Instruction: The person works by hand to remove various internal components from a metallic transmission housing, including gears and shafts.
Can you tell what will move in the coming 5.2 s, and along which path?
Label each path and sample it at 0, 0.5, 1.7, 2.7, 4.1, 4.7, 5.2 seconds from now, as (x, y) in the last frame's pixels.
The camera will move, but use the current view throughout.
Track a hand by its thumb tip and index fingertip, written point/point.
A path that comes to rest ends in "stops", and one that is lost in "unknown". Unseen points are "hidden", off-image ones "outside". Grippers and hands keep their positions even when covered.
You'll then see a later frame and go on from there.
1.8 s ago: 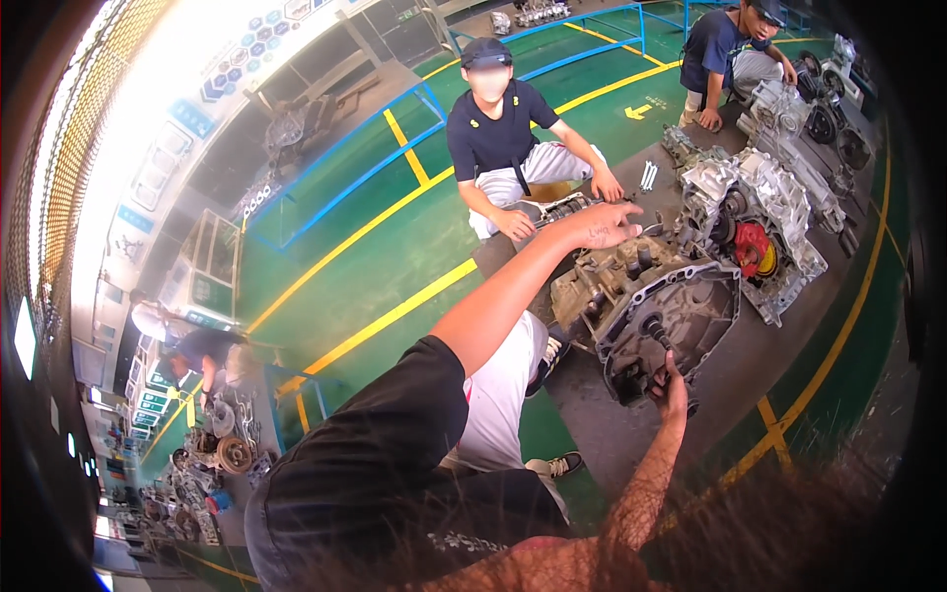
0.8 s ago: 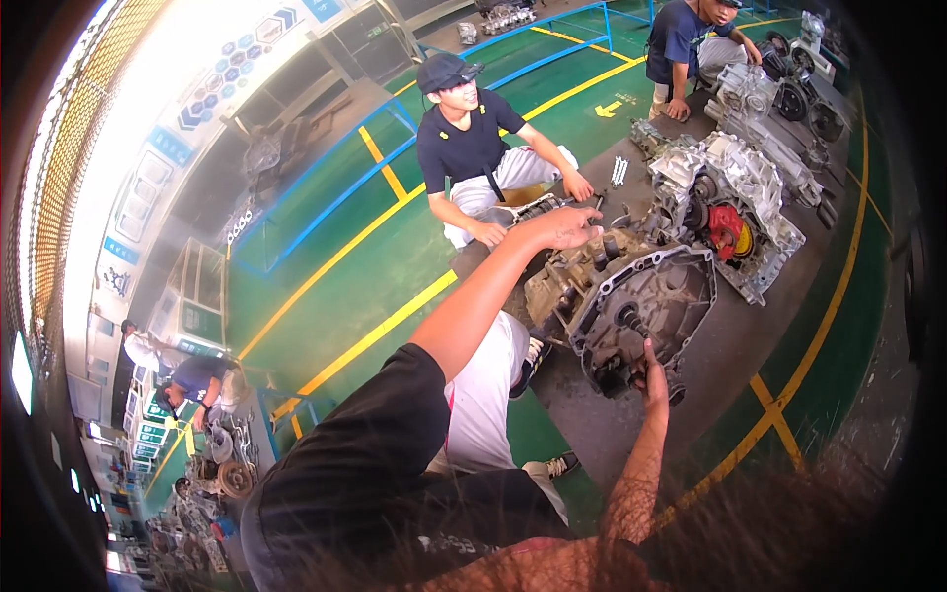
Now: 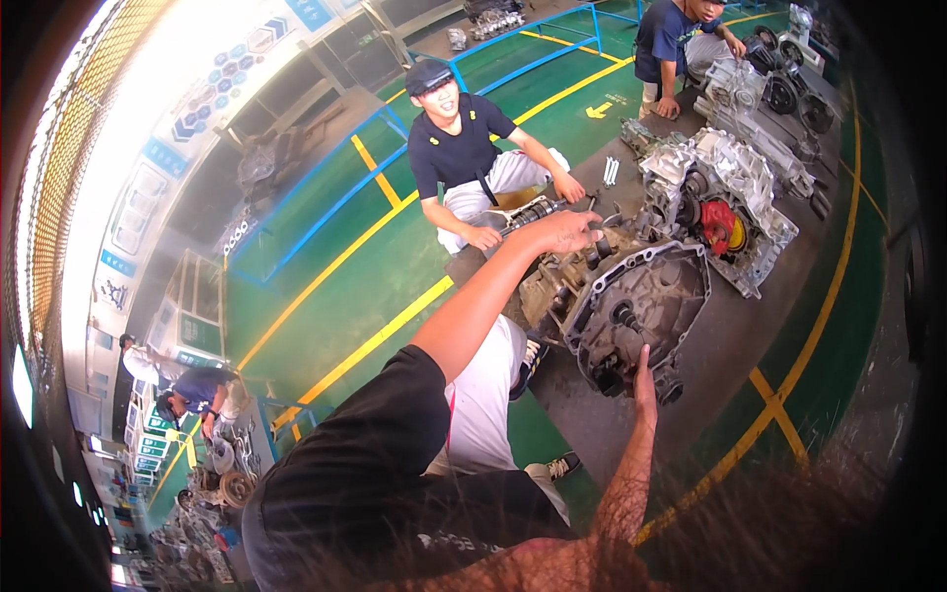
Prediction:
right hand: (647, 346)/(624, 370) (641, 347)/(648, 364) (650, 350)/(674, 353) (640, 359)/(665, 370) (678, 411)/(655, 413) (675, 412)/(657, 422) (674, 412)/(658, 421)

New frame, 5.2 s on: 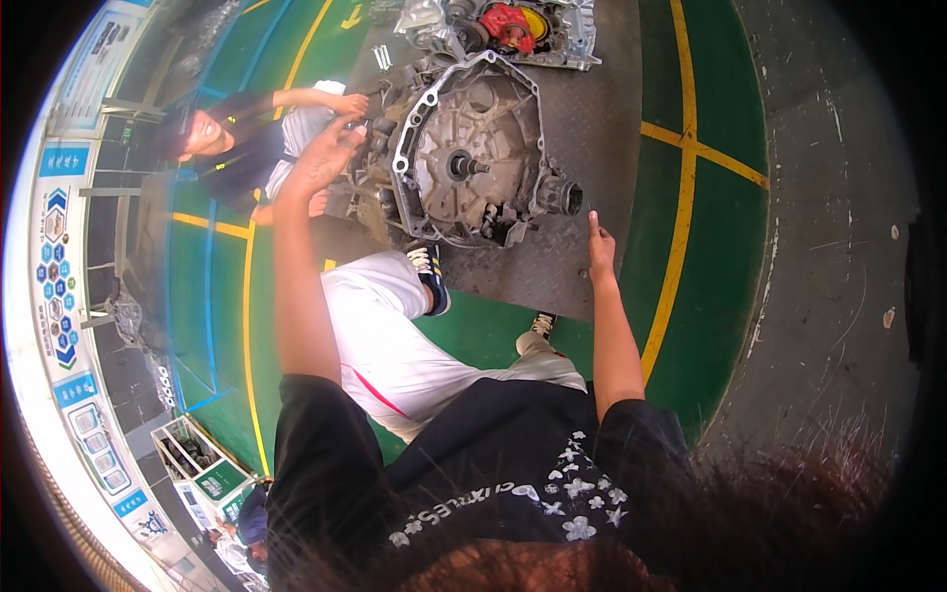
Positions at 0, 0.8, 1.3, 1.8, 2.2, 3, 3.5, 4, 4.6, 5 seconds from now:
left hand: (362, 132)/(358, 118) (361, 133)/(357, 119) (368, 128)/(362, 115) (361, 134)/(355, 118) (359, 138)/(358, 117) (389, 107)/(366, 76) (434, 80)/(377, 37) (217, 119)/(196, 111) (523, 319)/(513, 314) (539, 252)/(528, 205)
right hand: (590, 213)/(584, 229) (594, 214)/(588, 236) (587, 214)/(582, 239) (592, 214)/(587, 240) (590, 213)/(586, 238) (589, 215)/(583, 239) (580, 218)/(569, 241) (576, 223)/(562, 240) stops

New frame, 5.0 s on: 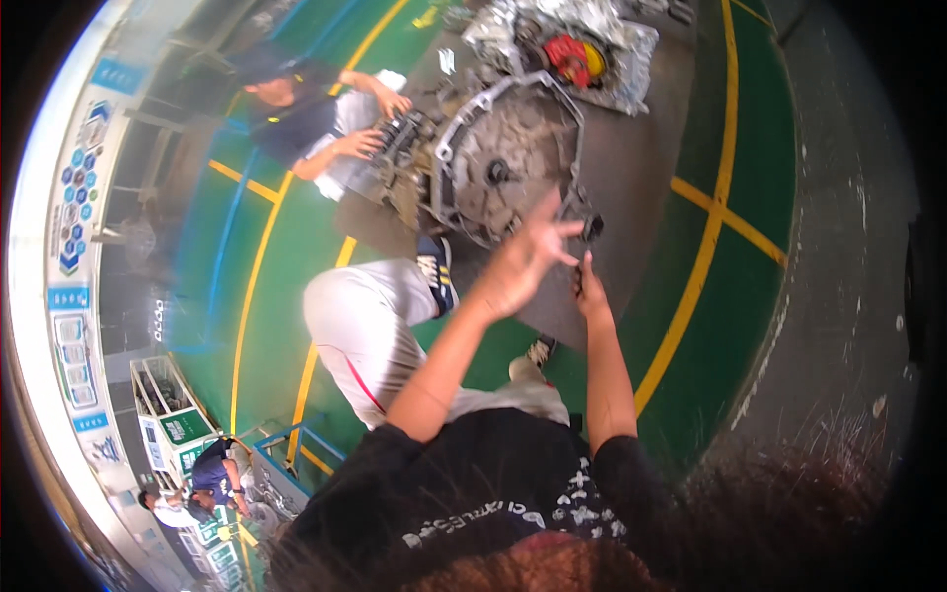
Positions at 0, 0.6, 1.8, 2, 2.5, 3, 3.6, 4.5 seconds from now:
thin metal wire ring: (579, 271) (599, 267) (552, 214) (554, 214) (614, 243) (634, 312) (609, 240) (602, 247)
left hand: (553, 255)/(551, 215) (446, 398)/(439, 376) (400, 315)/(399, 312) (396, 277)/(397, 268) (447, 171)/(422, 139) (454, 149)/(411, 127) (435, 149)/(402, 130) (430, 156)/(391, 137)
right hand: (589, 253)/(575, 271) (613, 277)/(588, 281) (564, 203)/(558, 202) (557, 211)/(563, 203) (612, 267)/(609, 261) (641, 328)/(636, 324) (614, 256)/(614, 252) (616, 263)/(615, 261)

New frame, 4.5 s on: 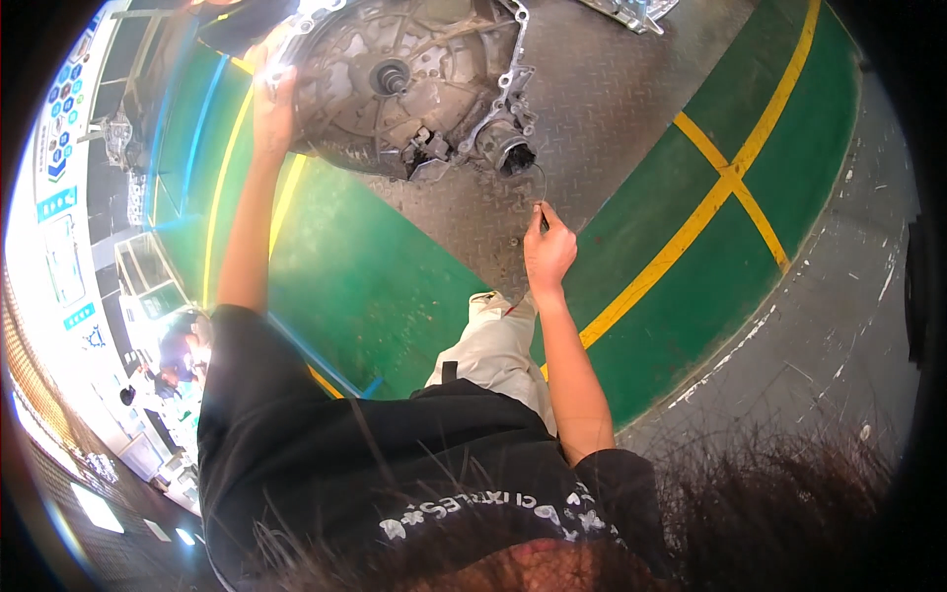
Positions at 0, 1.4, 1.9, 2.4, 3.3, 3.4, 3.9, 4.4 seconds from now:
thin metal wire ring: (530, 184) (532, 94) (513, 107) (444, 98) (492, 115) (485, 118) (441, 83) (493, 120)
left hand: (291, 68)/(264, 48) (299, 69)/(274, 51) (299, 71)/(273, 55) (304, 72)/(272, 50) (309, 71)/(276, 51) stops
right hand: (540, 209)/(544, 204) (547, 116)/(540, 114) (524, 124)/(521, 120) (473, 102)/(451, 106) (493, 130)/(502, 139) (487, 128)/(489, 136) (466, 86)/(457, 77) (494, 135)/(502, 136)

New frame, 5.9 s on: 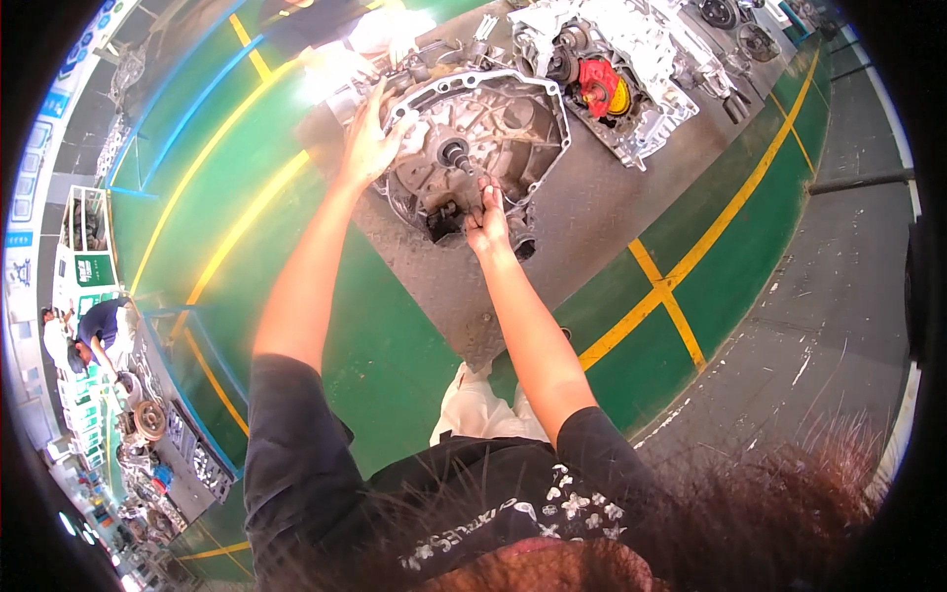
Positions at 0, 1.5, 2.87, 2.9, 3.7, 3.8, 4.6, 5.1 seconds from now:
thin metal wire ring: (478, 172) (556, 238) hidden hidden hidden hidden hidden (549, 213)
left hand: (413, 116)/(380, 80) (373, 129)/(355, 101) (548, 187)/(521, 188) (547, 188)/(520, 190) (530, 249)/(510, 249) (533, 252)/(518, 254) (529, 210)/(513, 202) (559, 223)/(542, 217)
right hand: (488, 187)/(492, 179) (571, 249)/(568, 251) (670, 115)/(654, 124) (671, 88)/(656, 98) (695, 4)/outside (704, 1)/outside (708, 205)/(705, 214) (699, 151)/(696, 157)

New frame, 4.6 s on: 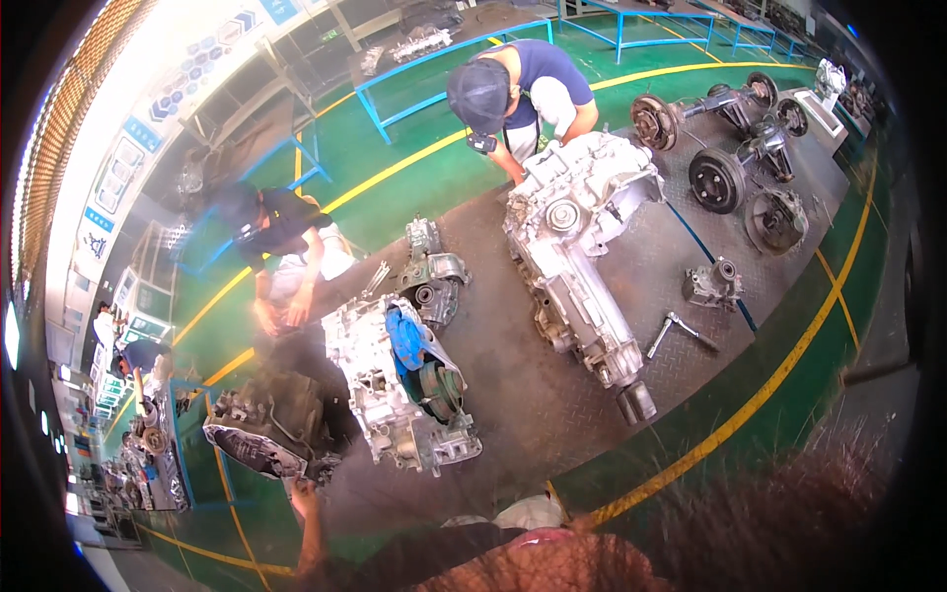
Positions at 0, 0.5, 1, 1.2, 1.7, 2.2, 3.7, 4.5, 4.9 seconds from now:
thin metal wire ring: hidden (335, 482) (367, 522) (369, 535) (377, 541) (379, 541) (388, 546) (395, 525) (411, 553)
left hand: (307, 480)/(294, 472) (340, 491)/(327, 484) (359, 524)/(342, 519) (362, 536)/(343, 531) (370, 543)/(353, 539) (374, 544)/(361, 538) (383, 538)/(369, 536) (393, 524)/(379, 518) (403, 558)/(391, 554)
right hand: (571, 499)/(569, 505) (570, 445)/(565, 450) (572, 325)/(567, 316) (597, 298)/(589, 290) (601, 302)/(590, 292) (601, 293)/(589, 283) (585, 492)/(586, 499) (601, 479)/(597, 484) (562, 494)/(556, 496)

